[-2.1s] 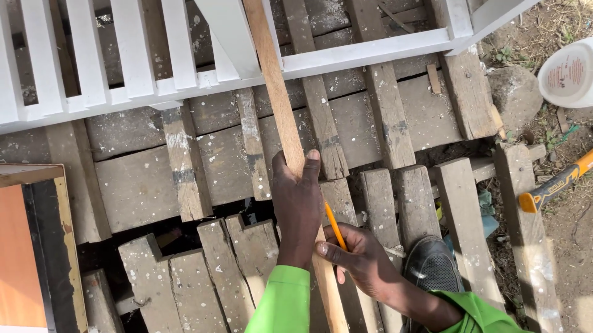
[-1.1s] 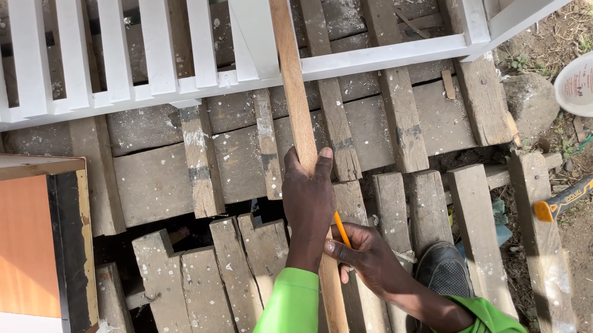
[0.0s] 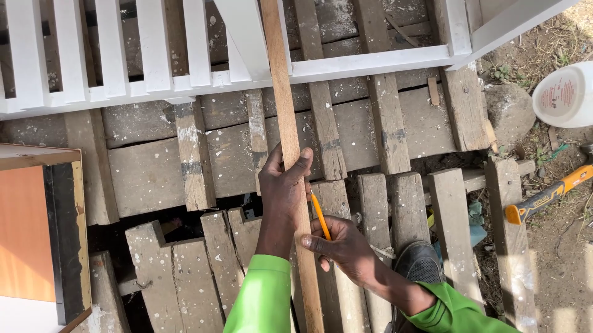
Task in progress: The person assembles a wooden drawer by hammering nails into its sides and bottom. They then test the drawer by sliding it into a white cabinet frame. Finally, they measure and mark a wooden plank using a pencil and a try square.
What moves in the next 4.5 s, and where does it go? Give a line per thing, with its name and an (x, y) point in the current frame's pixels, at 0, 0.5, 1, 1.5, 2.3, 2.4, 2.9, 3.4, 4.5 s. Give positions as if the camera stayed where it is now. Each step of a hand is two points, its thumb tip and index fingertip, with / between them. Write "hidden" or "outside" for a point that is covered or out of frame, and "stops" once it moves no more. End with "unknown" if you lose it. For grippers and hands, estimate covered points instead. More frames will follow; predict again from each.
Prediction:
long narrow wooden plank: (292, 157) (290, 156) (289, 144) stops
orange pen with blue cap: (321, 218) (358, 86) (308, 2) (298, 6) (300, 9) (300, 9) (300, 12) (304, 13) (308, 18)
right hand: (303, 239)/(307, 238) (357, 81)/(341, 51) outside/(293, 12) (281, 28)/(274, 30) (285, 37)/(275, 36) (285, 36)/(275, 36) (286, 37)/(277, 38) (286, 39)/(277, 36) (295, 44)/(279, 44)

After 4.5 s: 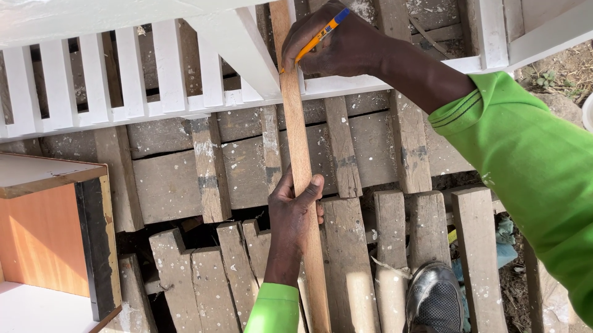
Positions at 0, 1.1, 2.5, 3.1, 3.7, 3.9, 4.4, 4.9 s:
long narrow wooden plank: (300, 165) (295, 163) (358, 194) (338, 203) (396, 199) (386, 199) (386, 194) (382, 192)
orange pen with blue cap: (316, 40) (407, 153) outside outside (444, 254) (448, 263) (472, 167) (441, 200)
yellow try square: hidden hidden outside outside (430, 232) (428, 237) (442, 245) (436, 232)
left hand: (320, 177)/(311, 162) (315, 181)/(295, 167) (301, 243)/(299, 224) (319, 234)/(309, 205) (403, 213)/(375, 169) (399, 217)/(382, 168) (392, 205)/(390, 168) (393, 202)/(391, 163)
right hand: (303, 66)/(286, 68) (377, 148)/(362, 139) outside outside (433, 270)/(447, 249) (437, 273)/(445, 251) (444, 161)/(440, 175) (428, 195)/(433, 218)

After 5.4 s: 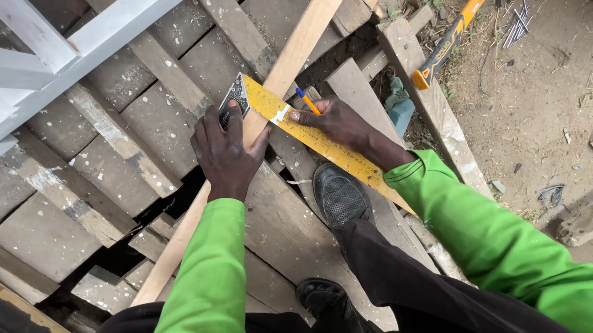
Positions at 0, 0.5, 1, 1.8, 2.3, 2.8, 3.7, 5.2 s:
orange pen with blue cap: (309, 104) (310, 43) (304, 53) (298, 87) (297, 88) (297, 88) (297, 88) (307, 55)
yellow try square: (329, 148) (331, 144) (334, 147) (341, 152) stops
left hand: (272, 128)/(232, 105) (261, 126)/(227, 98) (262, 126)/(238, 95) stops
right hand: (289, 115)/(299, 131) (279, 57)/(283, 67) (276, 72)/(287, 85) (281, 109)/(289, 119) (278, 110)/(287, 121) (280, 110)/(289, 120) (279, 111)/(288, 120) (297, 50)/(290, 62)

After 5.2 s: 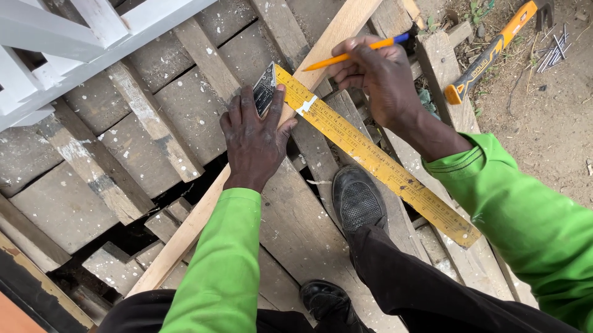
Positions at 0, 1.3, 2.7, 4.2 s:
orange pen with blue cap: (355, 54) (337, 74) (339, 64) (355, 133)
yellow try square: (367, 154) (364, 149) (363, 149) (342, 124)
right hand: (346, 47)/(336, 58) (312, 98)/(312, 92) (329, 73)/(316, 66) (345, 151)/(354, 114)

